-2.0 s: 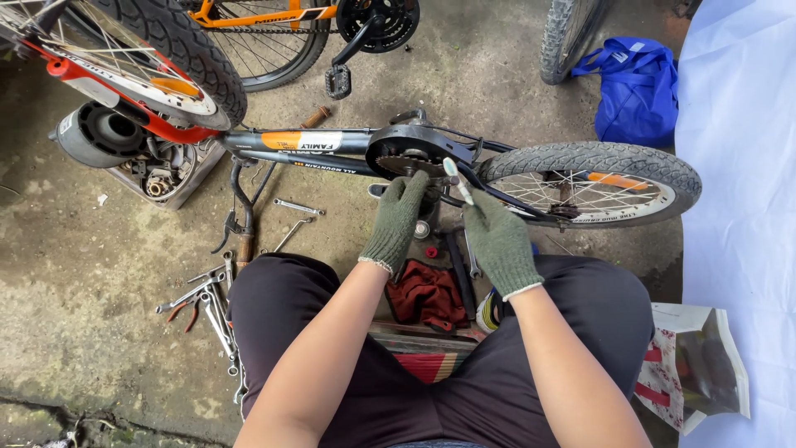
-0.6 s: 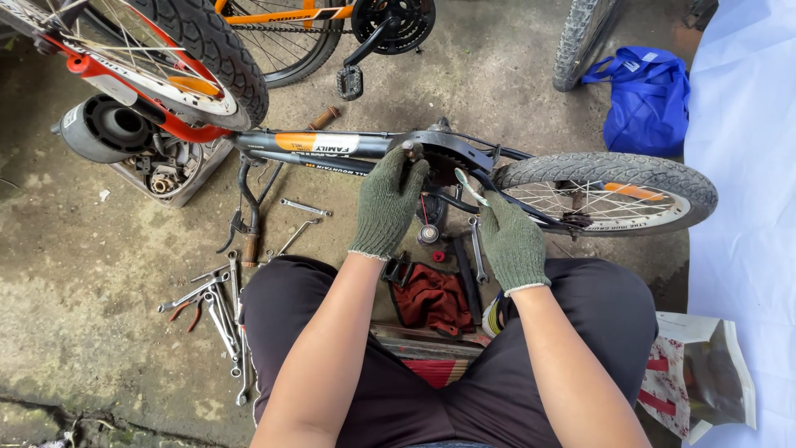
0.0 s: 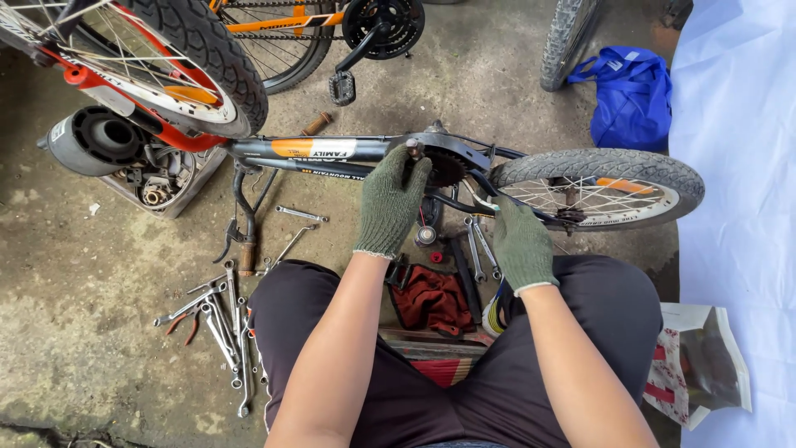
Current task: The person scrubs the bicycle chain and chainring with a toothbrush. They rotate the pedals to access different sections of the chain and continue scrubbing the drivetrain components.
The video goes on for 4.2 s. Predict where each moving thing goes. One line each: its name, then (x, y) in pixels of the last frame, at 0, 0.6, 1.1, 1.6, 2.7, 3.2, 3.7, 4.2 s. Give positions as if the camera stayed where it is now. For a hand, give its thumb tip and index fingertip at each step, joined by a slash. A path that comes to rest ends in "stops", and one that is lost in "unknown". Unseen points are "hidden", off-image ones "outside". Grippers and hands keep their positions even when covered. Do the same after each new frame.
white and teal toothbrush: (480, 199) (477, 202) (480, 191) (474, 182) (474, 185) (463, 221) (481, 193) (467, 193)
left hand: (430, 158)/(419, 151) (417, 154)/(407, 147) (403, 154)/(397, 151) (398, 151)/(389, 147) (386, 143)/(371, 146) (377, 146)/(369, 147) (386, 141)/(375, 147) (387, 140)/(376, 146)
right hand: (495, 218)/(496, 200) (489, 215)/(488, 199) (490, 203)/(494, 193) (486, 192)/(488, 180) (486, 198)/(488, 184) (468, 228)/(471, 225) (502, 205)/(505, 195) (488, 201)/(488, 199)

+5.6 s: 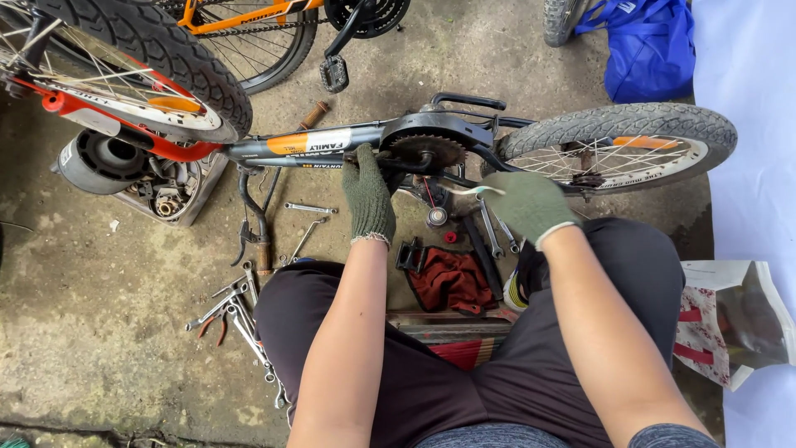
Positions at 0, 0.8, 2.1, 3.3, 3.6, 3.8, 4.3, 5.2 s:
white and teal toothbrush: (466, 190) (483, 153) (449, 165) (497, 170) (457, 185) (458, 183) (492, 168) (476, 173)
left hand: (379, 132)/(374, 143) (373, 141)/(372, 144) (387, 140)/(376, 144) (419, 158)/(412, 151) (417, 155)/(409, 145) (412, 158)/(409, 145) (426, 162)/(423, 149) (457, 172)/(452, 146)
right hand: (487, 193)/(491, 189) (506, 166)/(498, 145) (475, 177)/(475, 160) (517, 178)/(514, 163) (485, 186)/(476, 171) (482, 182)/(477, 168) (513, 176)/(509, 159) (502, 183)/(496, 171)

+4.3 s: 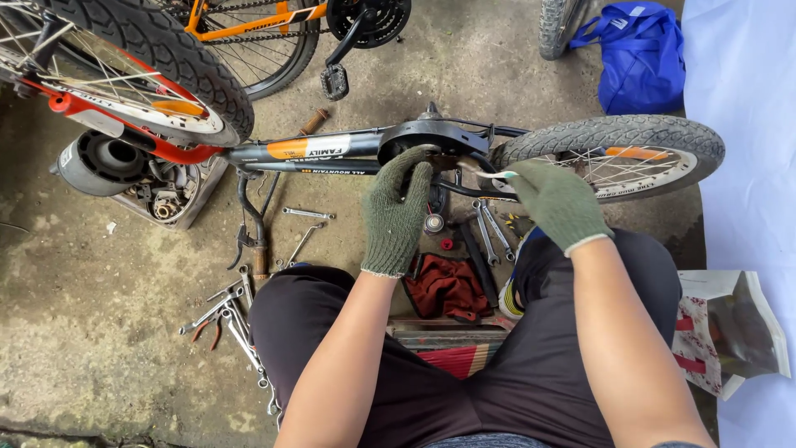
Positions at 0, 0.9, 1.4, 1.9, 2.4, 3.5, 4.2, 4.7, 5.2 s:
white and teal toothbrush: (493, 174) (477, 179) (474, 180) (465, 184) (461, 174) (454, 180) (462, 179) (467, 176) (485, 180)
left hand: (429, 165)/(426, 153) (459, 177)/(454, 150) (461, 173)/(460, 152) (462, 176)/(460, 155) (446, 168)/(440, 157) (380, 160)/(375, 154) (375, 162)/(373, 157) (387, 165)/(370, 160) (391, 169)/(370, 162)
right hand: (513, 183)/(510, 166) (502, 189)/(497, 177) (490, 208)/(482, 195) (474, 219)/(469, 210) (459, 200)/(461, 201) (459, 201)/(445, 211) (463, 205)/(463, 204) (470, 200)/(455, 203) (482, 198)/(473, 207)

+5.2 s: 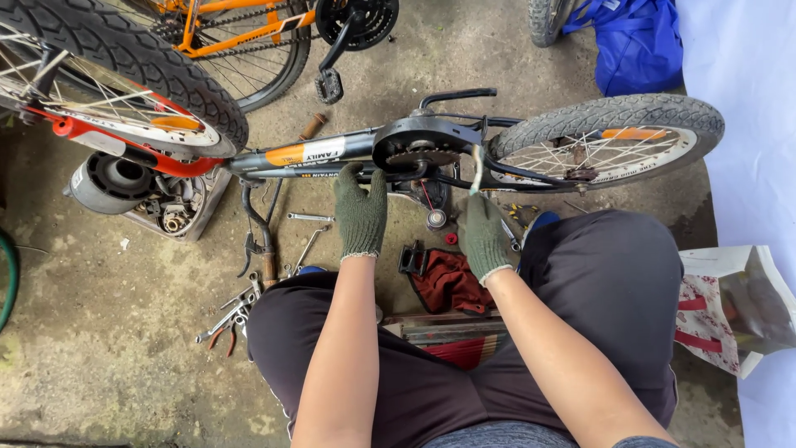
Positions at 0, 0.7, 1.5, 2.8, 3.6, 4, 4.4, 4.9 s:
white and teal toothbrush: (478, 177) (460, 185) (466, 189) (459, 179) (426, 182) (472, 181) (480, 167) (453, 160)
left hand: (381, 173)/(361, 166) (404, 184)/(370, 175) (396, 188)/(376, 174) (395, 190)/(379, 167) (392, 191)/(384, 181) (390, 188)/(374, 173) (380, 183)/(360, 177) (372, 174)/(354, 171)
right hand: (475, 195)/(468, 205) (473, 201)/(448, 206) (462, 206)/(453, 223) (459, 198)/(445, 205) (449, 198)/(453, 184) (500, 189)/(500, 173) (502, 175)/(503, 159) (478, 174)/(480, 160)

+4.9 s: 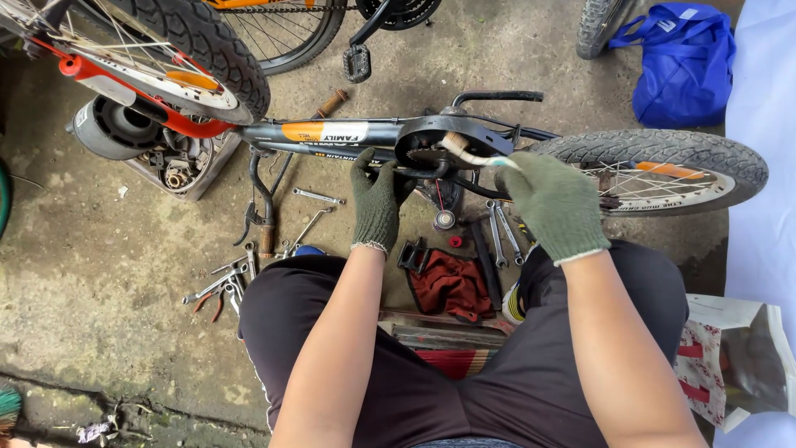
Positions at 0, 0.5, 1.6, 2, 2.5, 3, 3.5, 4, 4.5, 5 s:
white and teal toothbrush: (480, 161) (477, 162) (459, 174) (454, 176) (459, 171) (441, 174) (436, 170) (467, 171) (482, 191) (529, 190)
right hand: (504, 181)/(507, 166) (503, 179)/(512, 159) (483, 188)/(486, 171) (481, 188)/(483, 170) (483, 183)/(489, 168) (465, 182)/(471, 170) (463, 182)/(468, 169) (490, 188)/(500, 176) (501, 204)/(506, 193) (536, 211)/(546, 208)

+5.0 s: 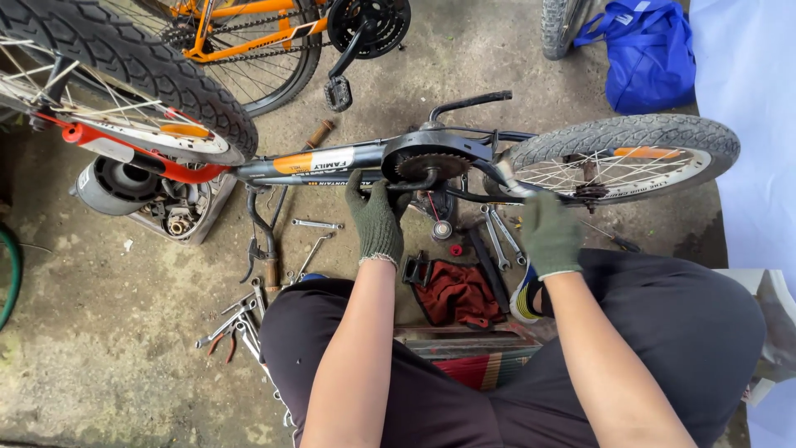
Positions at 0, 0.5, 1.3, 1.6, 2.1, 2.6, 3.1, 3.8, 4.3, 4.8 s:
white and teal toothbrush: (515, 187) (518, 183) (470, 201) (462, 196) (471, 182) (465, 198) (460, 193) (479, 177) (484, 178) (478, 172)
left hand: (385, 175)/(358, 170) (385, 176)/(358, 171) (384, 178)/(358, 172) (386, 177)/(358, 172) (385, 179)/(359, 172) (385, 177)/(360, 171) (390, 177)/(361, 171) (403, 203)/(386, 177) (392, 198)/(386, 190) (407, 194)/(388, 200)
right hand: (525, 206)/(535, 202) (517, 201)/(524, 202) (461, 213)/(475, 227) (457, 205)/(464, 220) (466, 190)/(472, 194) (469, 207)/(474, 219) (469, 223)/(477, 220) (497, 179)/(516, 177) (504, 180)/(518, 175) (498, 174)/(510, 171)

